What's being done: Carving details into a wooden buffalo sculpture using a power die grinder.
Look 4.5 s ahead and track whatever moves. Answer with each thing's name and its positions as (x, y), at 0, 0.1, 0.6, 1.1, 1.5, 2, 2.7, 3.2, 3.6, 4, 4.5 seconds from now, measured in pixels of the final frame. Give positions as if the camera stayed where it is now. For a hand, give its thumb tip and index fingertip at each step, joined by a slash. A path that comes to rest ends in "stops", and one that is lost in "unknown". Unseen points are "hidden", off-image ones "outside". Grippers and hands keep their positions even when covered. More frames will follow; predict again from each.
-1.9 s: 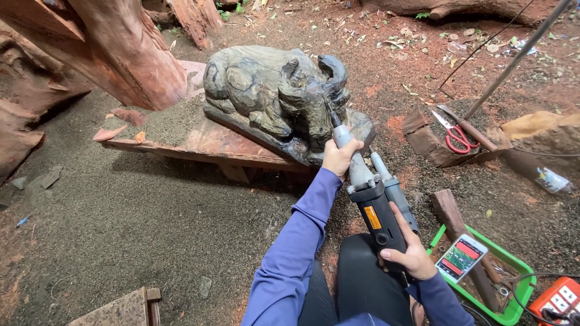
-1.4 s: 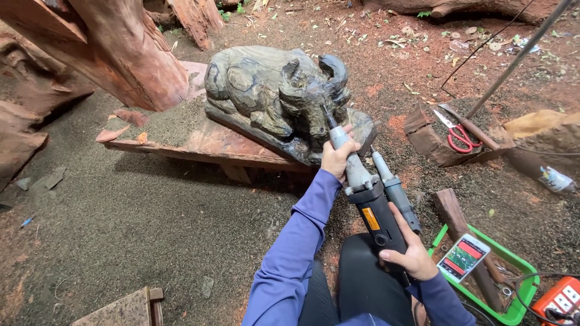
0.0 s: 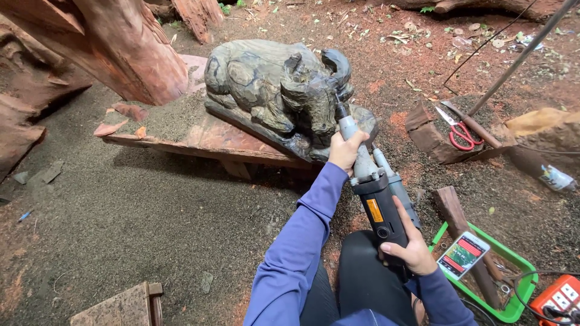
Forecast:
black and silver die grinder with orange label: (372, 188) (372, 188) (373, 185) (373, 186) (372, 187) (372, 190) (372, 194) (371, 194) (370, 190) (371, 195) (369, 217)
left hand: (362, 136)/(360, 128) (363, 135)/(362, 134) (368, 132)/(368, 132) (366, 135)/(365, 134) (364, 135)/(364, 135) (364, 139)/(360, 130) (362, 146)/(356, 128) (360, 146)/(355, 126) (362, 140)/(358, 129) (361, 144)/(354, 127) (357, 162)/(353, 135)
right hand: (384, 250)/(394, 196) (385, 249)/(394, 196) (386, 248)/(394, 196) (387, 248)/(395, 196) (388, 249)/(394, 196) (390, 252)/(396, 199) (391, 256)/(395, 202) (390, 255)/(395, 202) (387, 253)/(395, 200) (389, 256)/(395, 202) (389, 281)/(386, 223)

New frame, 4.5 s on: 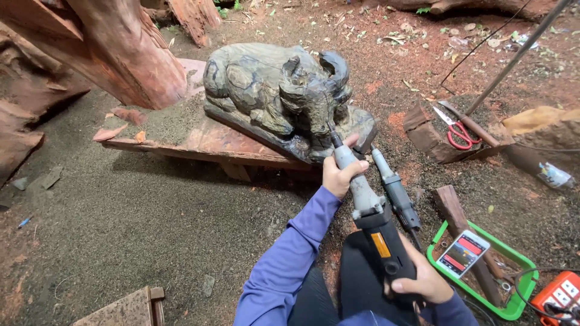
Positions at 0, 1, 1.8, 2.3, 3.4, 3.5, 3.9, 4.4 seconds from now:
black and silver die grinder with orange label: (372, 220) (333, 204) (331, 201) (332, 204) (334, 206) (333, 205) (338, 207) (350, 224)
left hand: (360, 165)/(356, 138) (326, 150)/(330, 148) (326, 149)/(330, 148) (328, 151)/(332, 144) (331, 152)/(335, 142) (329, 152)/(333, 144) (339, 152)/(335, 140) (356, 169)/(356, 158)
right hand: (394, 284)/(389, 226) (343, 264)/(337, 233) (341, 262)/(336, 230) (341, 264)/(338, 229) (341, 266)/(338, 234) (341, 266)/(338, 232) (344, 267)/(340, 237) (351, 285)/(348, 255)

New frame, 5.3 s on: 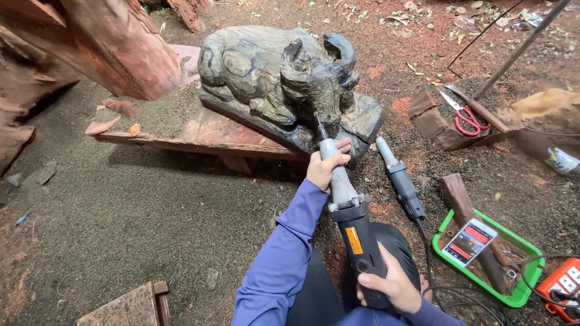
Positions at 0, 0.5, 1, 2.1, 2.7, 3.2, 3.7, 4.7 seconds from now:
black and silver die grinder with orange label: (351, 214) (351, 212) (348, 210) (352, 216) (351, 221) (351, 222) (355, 223) (358, 227)
left hand: (343, 160)/(348, 142) (346, 152)/(351, 140) (343, 150)/(351, 140) (345, 159)/(351, 140) (346, 164)/(352, 146) (344, 167)/(350, 150) (349, 166)/(353, 150) (351, 172)/(357, 154)
right hand: (362, 279)/(360, 238) (366, 281)/(358, 244) (365, 277)/(354, 245) (368, 284)/(359, 249) (367, 290)/(357, 255) (367, 288)/(357, 254) (370, 289)/(360, 251) (371, 290)/(363, 252)

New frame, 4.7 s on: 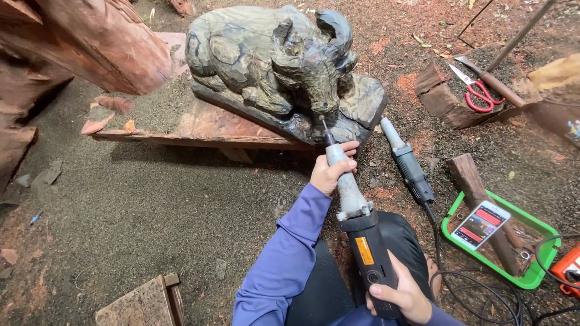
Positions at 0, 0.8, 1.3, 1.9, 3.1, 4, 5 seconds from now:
black and silver die grinder with orange label: (359, 223) (349, 217) (336, 220) (332, 226) (331, 218) stops
left hand: (350, 165)/(356, 145) (342, 159)/(353, 146) (336, 160)/(348, 145) (337, 168)/(350, 143) (332, 166)/(338, 166) (333, 165)/(347, 143) (335, 165)/(347, 145)
right hand: (373, 288)/(365, 248) (360, 284)/(358, 241) (338, 288)/(337, 252) (331, 288)/(335, 248) (333, 280)/(331, 242) stops

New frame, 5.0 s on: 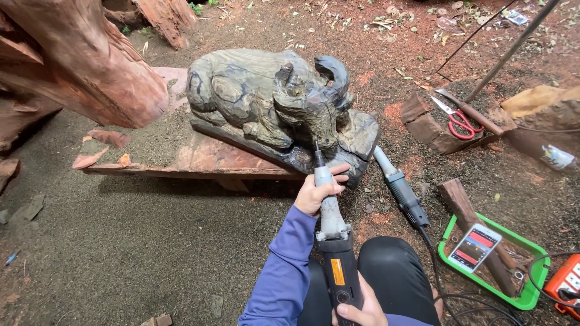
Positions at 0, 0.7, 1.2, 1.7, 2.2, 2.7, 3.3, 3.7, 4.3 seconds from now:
black and silver die grinder with orange label: (335, 245) (334, 240) (333, 237) (334, 238) (331, 236) (333, 240) (336, 239) (339, 239) (357, 240)
left hand: (335, 190)/(345, 170) (331, 186)/(343, 168) (329, 182)/(342, 169) (330, 184)/(343, 169) (328, 184)/(341, 169) (332, 185)/(342, 167) (334, 184)/(341, 166) (332, 183)/(341, 174) (351, 184)/(356, 175)
right hand: (342, 308)/(337, 269) (340, 303)/(338, 261) (340, 300)/(338, 258) (341, 301)/(338, 263) (340, 302)/(334, 266) (341, 304)/(337, 263) (344, 305)/(337, 267) (351, 306)/(342, 269) (373, 308)/(361, 268)

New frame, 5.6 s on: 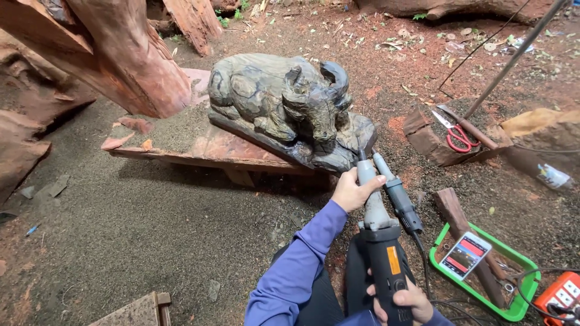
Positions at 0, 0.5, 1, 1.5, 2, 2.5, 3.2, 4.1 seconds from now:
black and silver die grinder with orange label: (381, 234) (381, 223) (372, 196) (371, 195) (370, 197) (379, 198) (377, 191) (405, 212)
left hand: (380, 179)/(374, 175) (381, 167)/(375, 165) (374, 141)/(371, 144) (371, 143)/(371, 143) (370, 146)/(370, 138) (374, 147)/(372, 138) (375, 138)/(370, 135) (340, 126)/(286, 111)
right hand: (398, 297)/(373, 269) (405, 260)/(374, 261) (387, 234)/(371, 234) (385, 233)/(370, 233) (381, 234)/(370, 232) (388, 235)/(385, 228) (384, 225)/(386, 225) (412, 261)/(387, 243)

